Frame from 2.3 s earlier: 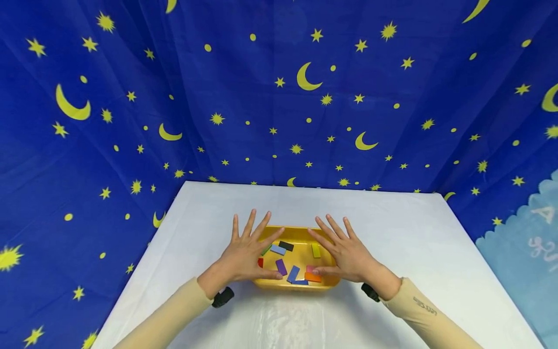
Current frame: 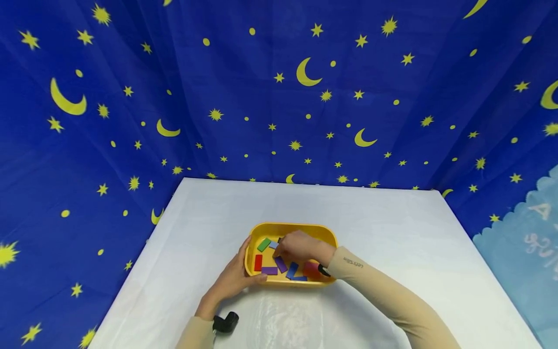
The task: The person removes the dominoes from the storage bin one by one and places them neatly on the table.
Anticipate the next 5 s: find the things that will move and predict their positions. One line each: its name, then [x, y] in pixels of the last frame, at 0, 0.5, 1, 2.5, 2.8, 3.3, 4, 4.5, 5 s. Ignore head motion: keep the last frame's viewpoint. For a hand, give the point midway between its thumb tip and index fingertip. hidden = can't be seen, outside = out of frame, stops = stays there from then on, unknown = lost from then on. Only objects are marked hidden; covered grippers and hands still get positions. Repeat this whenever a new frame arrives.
purple domino: [281, 264] [280, 265] [281, 265] [282, 244] [283, 243] [283, 241] [287, 231] [295, 226] [305, 222]
right hand: [275, 260] [275, 265] [282, 265] [284, 246] [285, 243] [286, 241] [291, 231] [299, 226] [308, 222]

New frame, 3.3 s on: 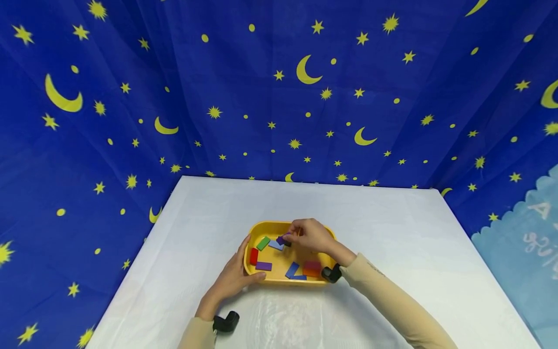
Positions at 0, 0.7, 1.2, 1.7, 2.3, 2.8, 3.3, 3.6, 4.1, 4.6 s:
purple domino: [282, 240] [287, 230] [295, 225] [304, 221] [313, 220] [324, 221] [332, 224] [336, 226] [340, 230] [344, 235]
right hand: [285, 240] [290, 230] [299, 225] [308, 220] [317, 220] [328, 221] [337, 223] [340, 225] [344, 228] [347, 233]

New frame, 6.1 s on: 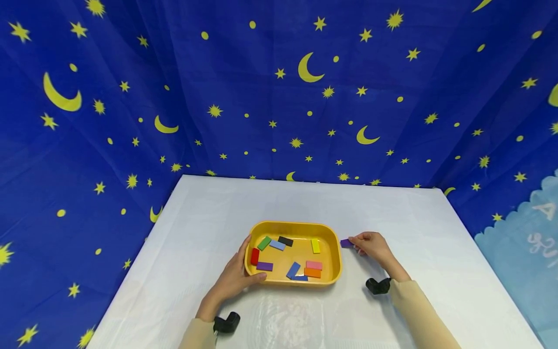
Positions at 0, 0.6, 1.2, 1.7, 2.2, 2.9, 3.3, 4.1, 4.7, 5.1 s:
right hand: [350, 242] [352, 245] [354, 245] [355, 245] [355, 240] [311, 221] [285, 240] [280, 248] [279, 252] [279, 252]

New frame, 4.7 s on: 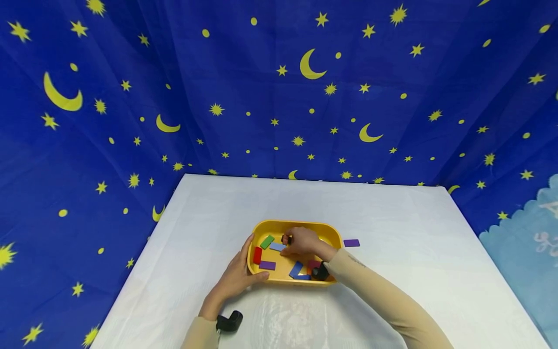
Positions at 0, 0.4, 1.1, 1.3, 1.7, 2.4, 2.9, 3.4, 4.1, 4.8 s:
light blue domino: [278, 247] [278, 248] [278, 249] [278, 248] [277, 250] [278, 243] [280, 240] [285, 232] [302, 222] [330, 216]
right hand: [282, 251] [281, 251] [282, 253] [282, 253] [281, 255] [283, 249] [285, 245] [289, 235] [307, 222] [334, 215]

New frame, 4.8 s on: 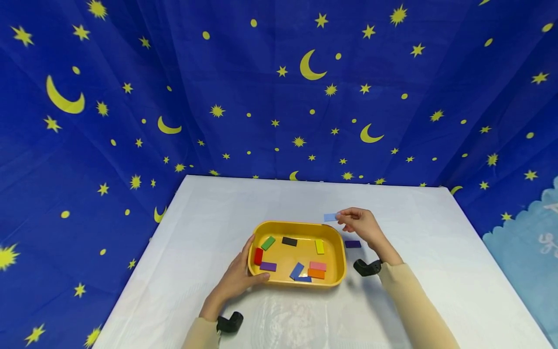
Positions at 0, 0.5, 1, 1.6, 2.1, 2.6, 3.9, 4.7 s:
light blue domino: [330, 217] [349, 219] [361, 230] [368, 237] [371, 240] stops
right hand: [335, 217] [354, 217] [366, 227] [373, 235] [375, 239] stops

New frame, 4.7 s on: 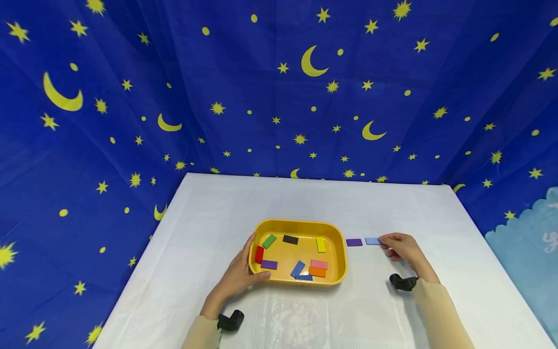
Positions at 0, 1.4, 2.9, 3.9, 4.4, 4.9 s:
right hand: [379, 240] [296, 230] [288, 245] [286, 245] [287, 249] [288, 250]

